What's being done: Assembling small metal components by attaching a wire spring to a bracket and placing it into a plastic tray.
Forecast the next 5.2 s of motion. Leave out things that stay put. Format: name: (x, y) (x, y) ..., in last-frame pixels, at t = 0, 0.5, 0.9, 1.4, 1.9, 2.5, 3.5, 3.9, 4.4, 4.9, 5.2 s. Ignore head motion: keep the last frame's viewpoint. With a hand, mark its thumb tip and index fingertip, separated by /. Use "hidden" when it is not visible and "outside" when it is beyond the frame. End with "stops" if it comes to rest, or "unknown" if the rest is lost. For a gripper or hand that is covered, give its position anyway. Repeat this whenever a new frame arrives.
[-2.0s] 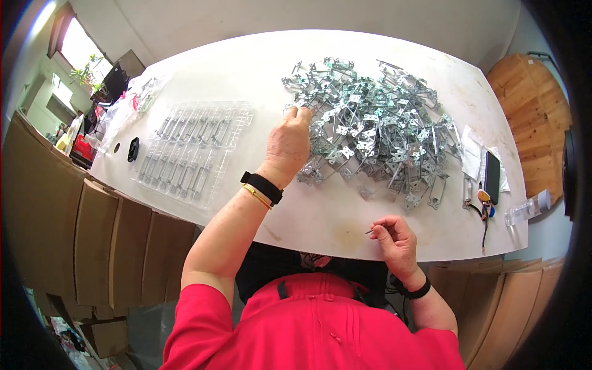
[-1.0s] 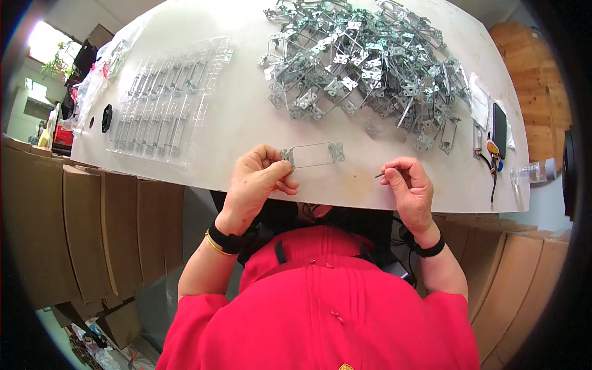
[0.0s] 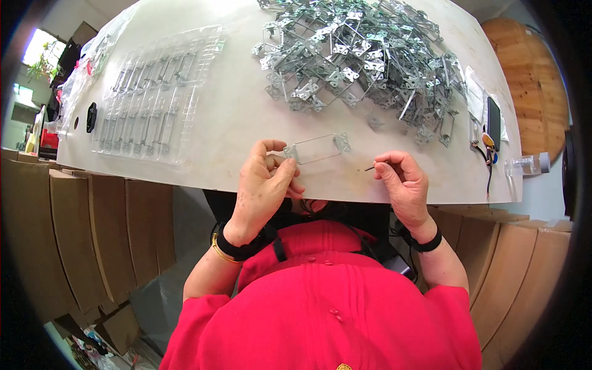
rectangular metal frame bracket: (317, 149) (307, 151) (310, 154) (302, 150) (316, 154) (307, 154) (317, 160) (313, 149) (326, 169) stops
thin dark metal pin: (371, 167) (370, 167) (368, 168) (369, 168) (369, 167) (371, 167) (370, 166) (370, 166) (361, 165) stops
left hand: (294, 158)/(285, 149) (288, 155)/(277, 141) (297, 155)/(285, 142) (338, 172)/(339, 145) (310, 170)/(306, 144) (273, 163)/(272, 145) (298, 171)/(302, 154) (295, 153)/(296, 146) (306, 167)/(304, 158) stops
right hand: (378, 166)/(378, 160) (376, 166)/(375, 160) (375, 167)/(375, 161) (376, 166)/(376, 159) (377, 165)/(376, 159) (378, 165)/(378, 158) (377, 164)/(377, 158) (377, 164)/(377, 158) (369, 165)/(372, 160) (364, 163)/(369, 159) (364, 162)/(367, 155)

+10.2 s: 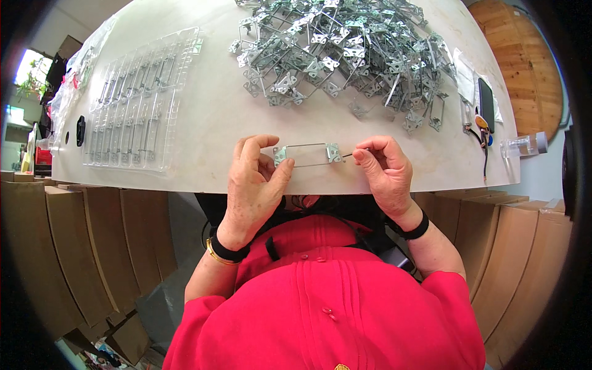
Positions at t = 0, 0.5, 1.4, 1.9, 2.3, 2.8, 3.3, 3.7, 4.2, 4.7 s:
rectangular metal frame bracket: (307, 155) (306, 159) (298, 148) (298, 146) (297, 142) (296, 147) (300, 146) (314, 160) stops
left hand: (287, 161)/(277, 142) (289, 167)/(279, 144) (281, 155)/(271, 135) (283, 154)/(269, 135) (272, 150)/(261, 132) (305, 167)/(301, 151) (289, 162)/(291, 144) (292, 163)/(298, 150) (306, 179)/(303, 149) (310, 178)/(309, 147)

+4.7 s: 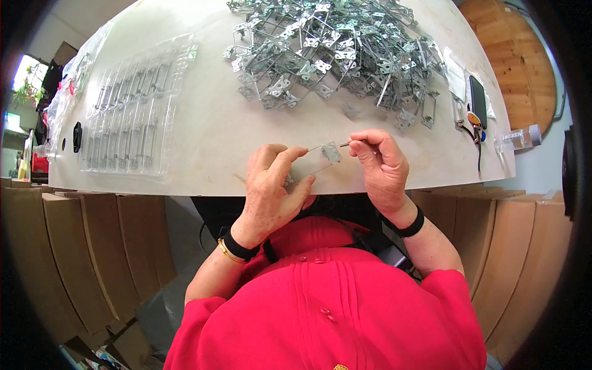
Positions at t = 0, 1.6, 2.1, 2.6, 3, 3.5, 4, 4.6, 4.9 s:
thin dark metal pin: (346, 144) (334, 144) (341, 146) (339, 151) stops
right hand: (352, 146)/(354, 138) (339, 144)/(341, 135) (348, 144)/(351, 136) (346, 148)/(347, 141) (343, 149)/(346, 142) (346, 148)/(344, 138) (339, 153)/(346, 145) stops

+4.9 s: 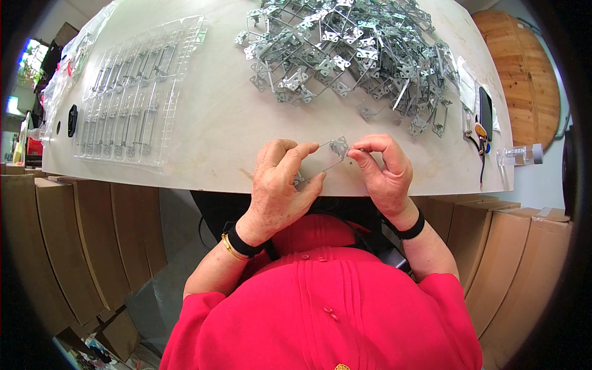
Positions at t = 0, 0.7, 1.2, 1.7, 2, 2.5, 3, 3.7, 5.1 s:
rectangular metal frame bracket: (321, 162) (321, 163) (321, 161) (323, 145) (308, 149) (301, 148) (284, 145) (236, 145) (165, 131)
thin dark metal pin: (348, 153) (351, 154) (351, 148) (362, 144) (361, 145) (362, 145) (364, 146) (364, 145) hidden
left hand: (315, 176)/(315, 145) (314, 176)/(316, 145) (316, 171)/(314, 146) (308, 154)/(318, 147) (283, 145)/(298, 137) (316, 171)/(314, 164) (273, 167)/(272, 160) (233, 162)/(231, 159) (159, 144)/(156, 141)
right hand: (352, 152)/(357, 144) (356, 151)/(362, 146) (358, 143)/(361, 138) (370, 136)/(372, 133) (369, 138)/(371, 133) (371, 137)/(372, 134) stops

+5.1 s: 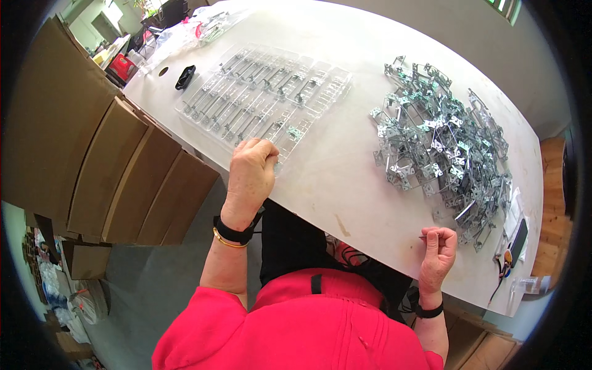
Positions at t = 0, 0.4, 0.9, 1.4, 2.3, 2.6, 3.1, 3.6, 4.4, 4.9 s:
left hand: (274, 156)/(274, 152) (274, 158)/(274, 153) (234, 145)/(243, 138) (250, 165)/(265, 155) (249, 157)/(257, 143) (253, 159)/(259, 146) (255, 169)/(269, 158) (261, 169)/(271, 157) (445, 343)/(447, 342) (387, 166)/(401, 158)

